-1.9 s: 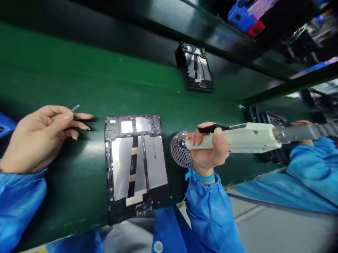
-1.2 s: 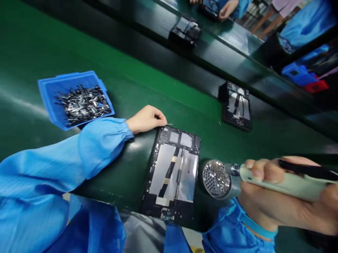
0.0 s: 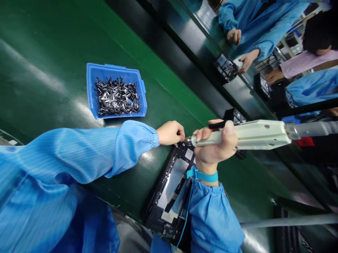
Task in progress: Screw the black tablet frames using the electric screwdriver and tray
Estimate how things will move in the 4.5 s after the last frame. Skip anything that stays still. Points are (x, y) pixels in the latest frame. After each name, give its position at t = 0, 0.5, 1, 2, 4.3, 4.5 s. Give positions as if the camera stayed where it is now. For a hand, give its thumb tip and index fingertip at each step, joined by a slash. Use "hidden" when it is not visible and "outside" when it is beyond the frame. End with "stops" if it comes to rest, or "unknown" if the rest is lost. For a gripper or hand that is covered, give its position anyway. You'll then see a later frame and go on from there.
white electric screwdriver: (243, 136) (239, 137) (335, 178) (278, 241) outside outside
black tablet frame: (172, 191) (172, 191) (164, 176) (183, 85) stops
black tablet frame: (236, 117) (236, 117) (236, 117) hidden (183, 186) (183, 186)
left hand: (182, 139)/(183, 142) (177, 138)/(175, 140) (177, 165)/(168, 153) unknown
right hand: (226, 125)/(212, 126) (223, 125)/(209, 128) outside/(292, 144) outside/(254, 228) outside/(218, 252) outside/(214, 250)

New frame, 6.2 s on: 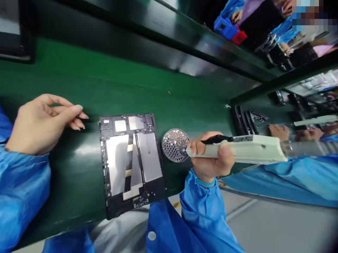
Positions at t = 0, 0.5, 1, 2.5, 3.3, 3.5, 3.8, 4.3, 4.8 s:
white electric screwdriver: (239, 150) (228, 139) (225, 138) (176, 145) (71, 74) (69, 80) (60, 78) (148, 84) (210, 100)
small metal bracket: hidden hidden (81, 113) (102, 121) (110, 120) (108, 121) (109, 120) hidden hidden
right hand: (221, 144)/(203, 139) (216, 136)/(201, 133) (213, 136)/(200, 134) (202, 130)/(174, 119) (47, 68)/(58, 85) (53, 75)/(56, 90) (36, 77)/(55, 96) (118, 55)/(109, 77) (206, 94)/(192, 90)

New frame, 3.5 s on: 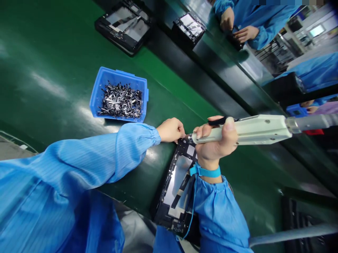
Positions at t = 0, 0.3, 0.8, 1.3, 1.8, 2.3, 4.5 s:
white electric screwdriver: (243, 131) (241, 129) outside outside (319, 200) (316, 191) (316, 191)
black tablet frame: (178, 186) (178, 186) (178, 186) (178, 186) (180, 180) (187, 189) hidden
left hand: (182, 136)/(182, 139) (181, 136)/(182, 138) (176, 161)/(163, 157) (173, 164)/(159, 165) (167, 173)/(152, 176) (163, 180)/(149, 185) unknown
right hand: (229, 121)/(213, 122) (223, 119)/(208, 124) (317, 155)/(265, 141) (314, 184)/(285, 165) (252, 181)/(248, 175) (213, 215)/(204, 206) unknown

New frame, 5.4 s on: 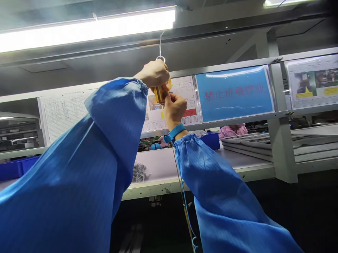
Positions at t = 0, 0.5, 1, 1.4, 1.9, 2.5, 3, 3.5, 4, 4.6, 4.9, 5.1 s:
right hand: (166, 91)/(165, 96) (170, 89)/(167, 94) outside outside outside unknown

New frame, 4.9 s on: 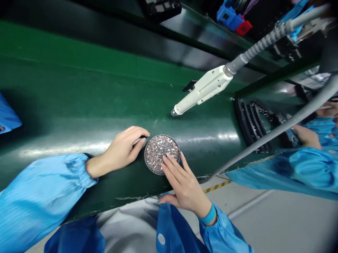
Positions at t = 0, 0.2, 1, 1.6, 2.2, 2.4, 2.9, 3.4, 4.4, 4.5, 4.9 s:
round metal screw tray: (162, 155) (162, 155) (162, 155) (162, 155) (162, 155) (161, 155) (156, 160) stops
left hand: (144, 140)/(149, 138) (145, 139)/(149, 136) (144, 140)/(149, 137) (144, 140)/(148, 137) (144, 140)/(149, 136) (144, 141)/(149, 137) (144, 136)/(149, 127) stops
right hand: (157, 198)/(162, 162) (155, 184)/(163, 155) (160, 186)/(166, 160) (159, 184)/(165, 160) (161, 187)/(166, 163) (161, 174)/(167, 152) (148, 175)/(161, 142) (147, 186)/(157, 150) (147, 185)/(155, 154) (151, 188)/(159, 157) (151, 188)/(159, 157)

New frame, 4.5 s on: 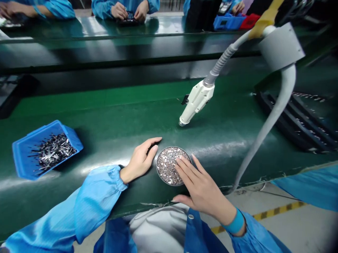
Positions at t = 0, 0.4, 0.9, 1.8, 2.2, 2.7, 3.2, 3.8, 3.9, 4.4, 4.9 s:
round metal screw tray: (174, 166) (174, 166) (174, 166) (180, 170) (180, 167) (180, 158) (178, 154) stops
left hand: (157, 147)/(161, 140) (157, 147)/(162, 140) (158, 148)/(162, 141) (186, 180)/(181, 149) (183, 171)/(180, 144) (184, 161)/(183, 138) (180, 159)/(184, 140) (185, 183)/(190, 155) (185, 180)/(189, 153) (186, 183)/(190, 154) (185, 185)/(189, 156)
right hand: (171, 194)/(174, 164) (171, 194)/(175, 164) (175, 194)/(176, 166) (175, 182)/(185, 153) (172, 179)/(184, 149) (170, 170)/(184, 142) (183, 180)/(193, 156) (186, 172)/(198, 153) stops

